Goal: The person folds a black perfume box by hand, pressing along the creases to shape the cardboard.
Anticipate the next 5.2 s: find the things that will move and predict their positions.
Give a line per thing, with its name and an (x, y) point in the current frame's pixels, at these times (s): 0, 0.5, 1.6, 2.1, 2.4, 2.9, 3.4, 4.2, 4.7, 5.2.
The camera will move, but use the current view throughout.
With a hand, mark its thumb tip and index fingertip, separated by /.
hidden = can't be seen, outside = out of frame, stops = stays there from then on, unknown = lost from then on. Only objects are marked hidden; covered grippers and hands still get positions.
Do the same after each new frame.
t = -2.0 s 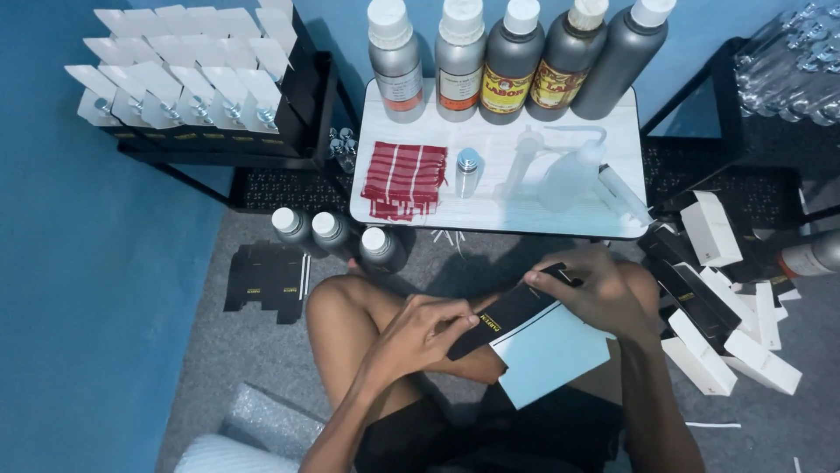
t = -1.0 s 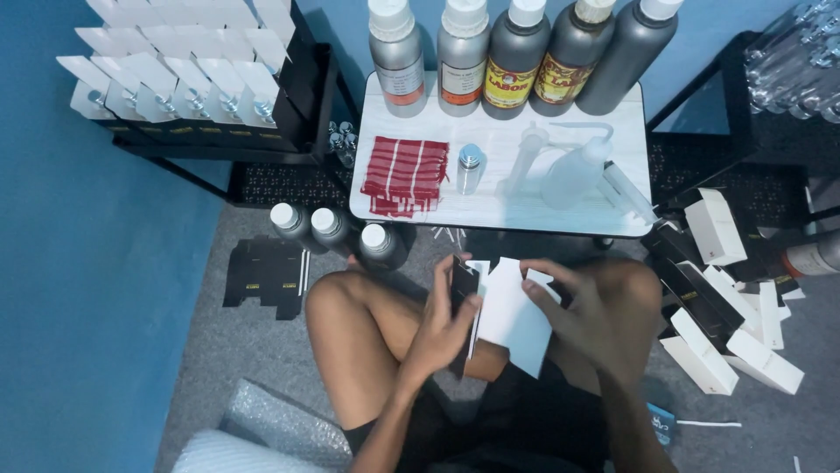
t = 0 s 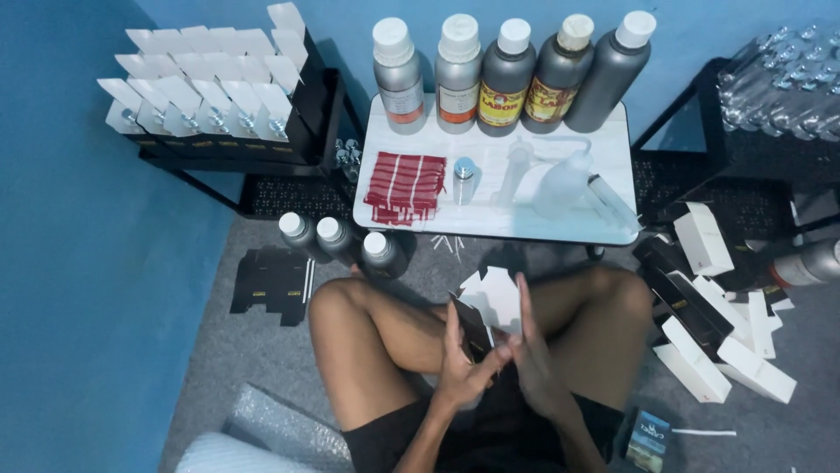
black perfume box blank with white inside: (488, 315) (486, 338) (516, 286) (503, 253) (509, 261) (511, 263) (490, 253) (502, 264) (492, 267) (493, 263)
left hand: (507, 345)/(474, 287) (500, 360)/(484, 315) (508, 282)/(480, 243) (500, 254)/(473, 195) (517, 261)/(465, 190) (525, 267)/(464, 197) (505, 267)/(442, 212) (477, 279)/(470, 256) (491, 293)/(482, 246) (487, 293)/(481, 249)
right hand: (512, 333)/(522, 274) (507, 373)/(516, 322) (520, 325)/(542, 293) (508, 277)/(501, 263) (519, 286)/(518, 263) (541, 270)/(532, 273) (508, 284)/(498, 259) (493, 281)/(493, 274) (486, 277)/(495, 262) (495, 275)/(497, 262)

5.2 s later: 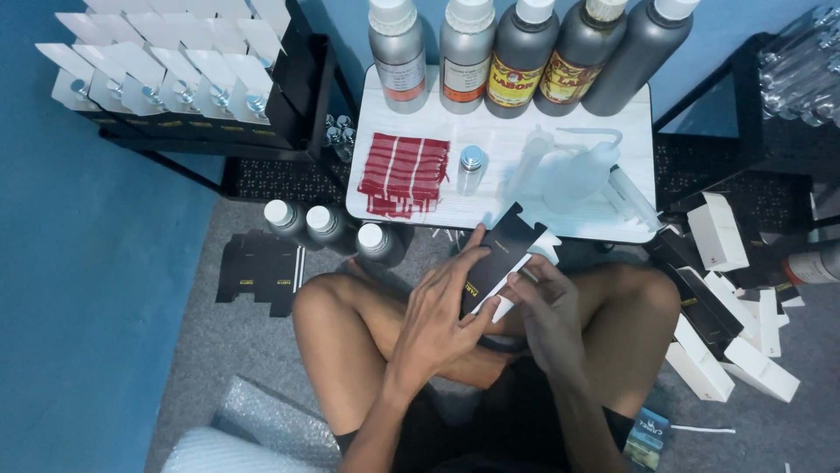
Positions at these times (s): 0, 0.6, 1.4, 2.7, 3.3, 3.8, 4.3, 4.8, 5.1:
black perfume box blank with white inside: (505, 263) (513, 342) (511, 328) (525, 344) (519, 328) (515, 328) (530, 354) stops
left hand: (499, 298)/(494, 249) (475, 289)/(475, 277) (473, 273)/(465, 268) (489, 280)/(482, 284) (498, 264)/(498, 270) (497, 264)/(499, 268) (495, 284)/(498, 300) (500, 294)/(502, 301) (499, 296)/(502, 303)
right hand: (506, 274)/(507, 259) (515, 282)/(524, 253) (519, 300)/(511, 284) (537, 282)/(512, 275) (542, 269)/(523, 259) (537, 267)/(514, 259) (526, 283)/(509, 284) (526, 290)/(504, 290) (522, 289)/(509, 285)

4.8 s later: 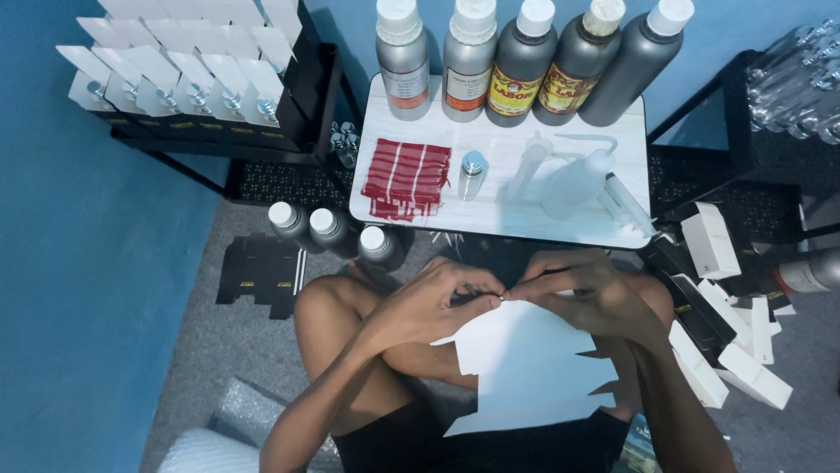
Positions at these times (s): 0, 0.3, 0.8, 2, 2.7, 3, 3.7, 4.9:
black perfume box blank with white inside: (529, 363) (527, 360) (508, 360) (510, 343) (515, 345) (507, 338) (505, 351) (523, 339)
left hand: (497, 301)/(500, 308) (496, 302)/(499, 309) (493, 296)/(494, 304) (488, 288)/(491, 289) (472, 288)/(476, 295) (460, 282)/(468, 289) (498, 287)/(493, 290) (475, 285)/(482, 287)
right hand: (523, 296)/(501, 296) (519, 296)/(506, 292) (517, 295)/(507, 290) (516, 288)/(510, 281) (524, 281)/(513, 281) (534, 268)/(518, 279) (517, 289)/(509, 289) (528, 267)/(525, 273)

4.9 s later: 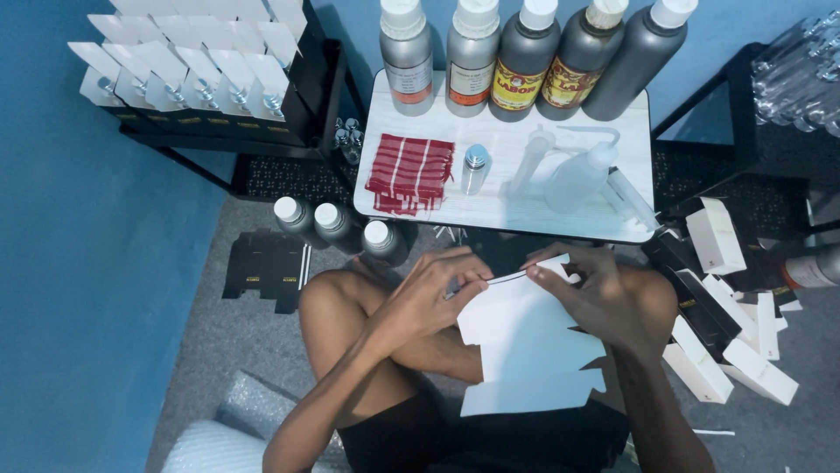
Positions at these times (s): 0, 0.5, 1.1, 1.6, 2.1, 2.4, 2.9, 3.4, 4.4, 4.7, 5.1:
black perfume box blank with white inside: (529, 339) (538, 338) (536, 342) (530, 340) (544, 332) (543, 329) (536, 318) (536, 322) (539, 343) (529, 334) (536, 329)
left hand: (481, 285)/(489, 287) (470, 289)/(495, 279) (498, 281)/(504, 278) (507, 283)/(507, 281) (482, 280)/(489, 282) (486, 279)/(490, 264) (490, 298)/(490, 268) (502, 290)/(504, 274) (521, 280)/(498, 293) (495, 277)/(491, 284) (477, 279)/(487, 282)
right hand: (535, 267)/(532, 273) (540, 262)/(536, 261) (531, 269)/(532, 264) (526, 273)/(531, 266) (552, 256)/(549, 253) (561, 251)/(552, 250) (562, 249)/(556, 248) (564, 252)/(557, 250) (541, 268)/(542, 262) (538, 263)/(539, 259) (544, 257)/(543, 258)

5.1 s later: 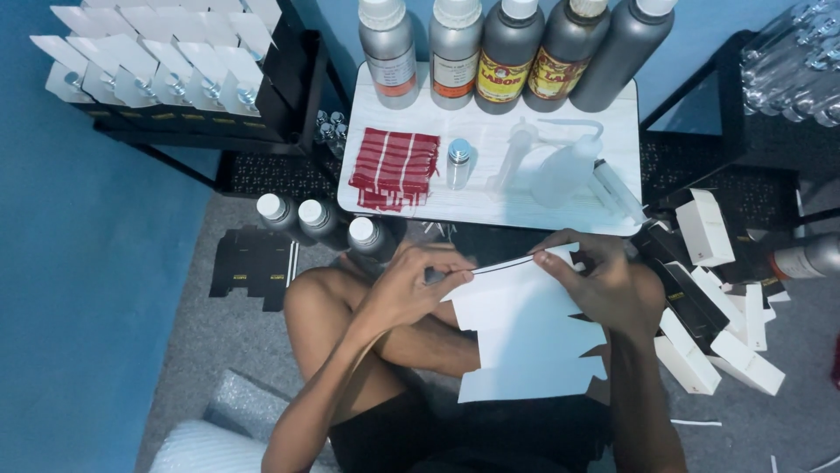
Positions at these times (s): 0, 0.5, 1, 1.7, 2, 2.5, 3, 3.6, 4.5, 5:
black perfume box blank with white inside: (526, 327) (522, 339) (527, 343) (532, 345) (530, 339) (519, 332) stops
left hand: (467, 277)/(476, 280) (494, 284)/(489, 289) (494, 288)/(507, 288) (453, 300)/(482, 284) (468, 308)/(481, 260) (487, 276)/(484, 279) (467, 274)/(458, 285) (472, 292)/(469, 282) (467, 284)/(485, 281) (458, 285)/(469, 282)
right hand: (534, 254)/(533, 254) (523, 265)/(516, 263) (530, 272)/(529, 274) (527, 266)/(524, 274) (524, 267)/(524, 269) (519, 263)/(518, 267) (525, 258)/(526, 258) (526, 262)/(526, 261) (523, 264)/(519, 269) (533, 262)/(531, 262)

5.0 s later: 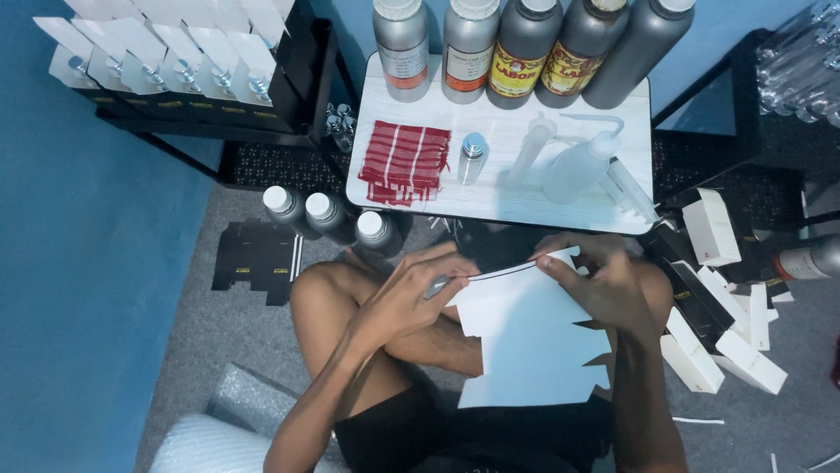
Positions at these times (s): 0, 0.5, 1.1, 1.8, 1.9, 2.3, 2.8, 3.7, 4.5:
black perfume box blank with white inside: (529, 332) (520, 326) (505, 332) (515, 336) (523, 337) (552, 340) (541, 345) (550, 334) (554, 363)
left hand: (467, 281)/(478, 278) (453, 284)/(479, 247) (508, 278)/(503, 272) (481, 272)/(489, 270) (484, 276)/(492, 275) (499, 299)/(504, 293) (499, 284)/(487, 295) (477, 296)/(472, 303) (498, 307)/(502, 309)
right hand: (541, 259)/(539, 259) (538, 257)/(538, 254) (516, 282)/(515, 264) (542, 276)/(534, 266) (538, 278)/(529, 266) (525, 274)/(518, 277) (511, 278)/(513, 276) (528, 256)/(521, 262) (517, 280)/(523, 296)

